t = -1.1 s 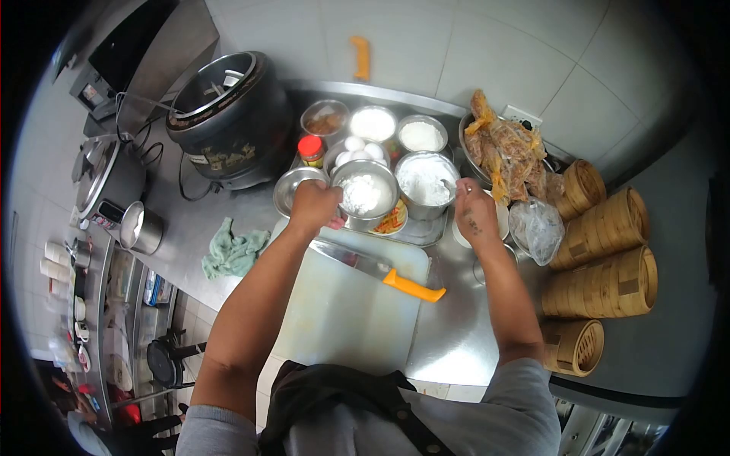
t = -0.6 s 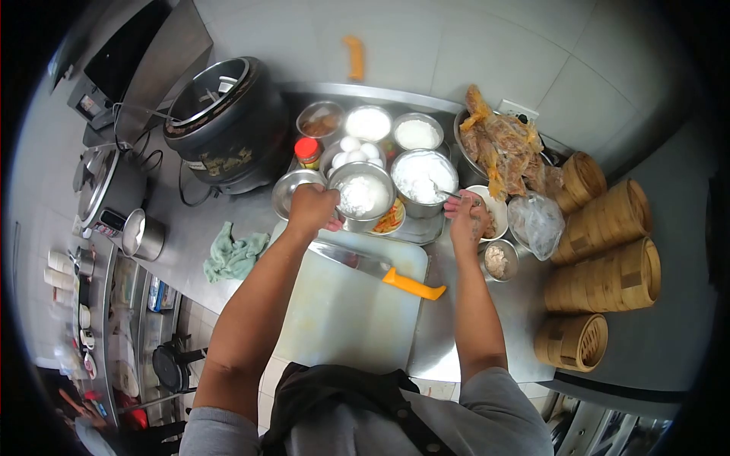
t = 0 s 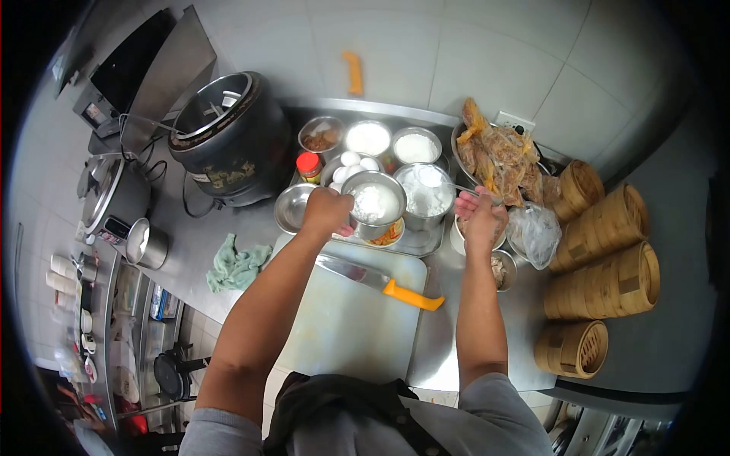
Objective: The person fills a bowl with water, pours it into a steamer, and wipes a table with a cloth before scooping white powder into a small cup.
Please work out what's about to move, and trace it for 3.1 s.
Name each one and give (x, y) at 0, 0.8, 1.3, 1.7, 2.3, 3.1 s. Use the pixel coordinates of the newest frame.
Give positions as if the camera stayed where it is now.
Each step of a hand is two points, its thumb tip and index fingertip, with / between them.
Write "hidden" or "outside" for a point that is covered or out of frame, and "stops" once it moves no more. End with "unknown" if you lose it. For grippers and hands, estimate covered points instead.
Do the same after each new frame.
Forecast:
small steel bowl with white powder: (373, 202) (359, 205) (364, 206) (379, 201) (347, 201) (235, 266)
metal spoon: (448, 184) (439, 199) (441, 197) (442, 174) (447, 176) (412, 197)
left hand: (351, 200)/(346, 203) (337, 205)/(334, 209) (341, 203)/(338, 207) (356, 199)/(352, 202) (321, 203)/(319, 208) (210, 276)/(213, 282)
right hand: (485, 189)/(476, 187) (454, 190)/(449, 188) (465, 196)/(457, 194) (483, 178)/(472, 176) (463, 171)/(458, 168) (429, 214)/(418, 208)

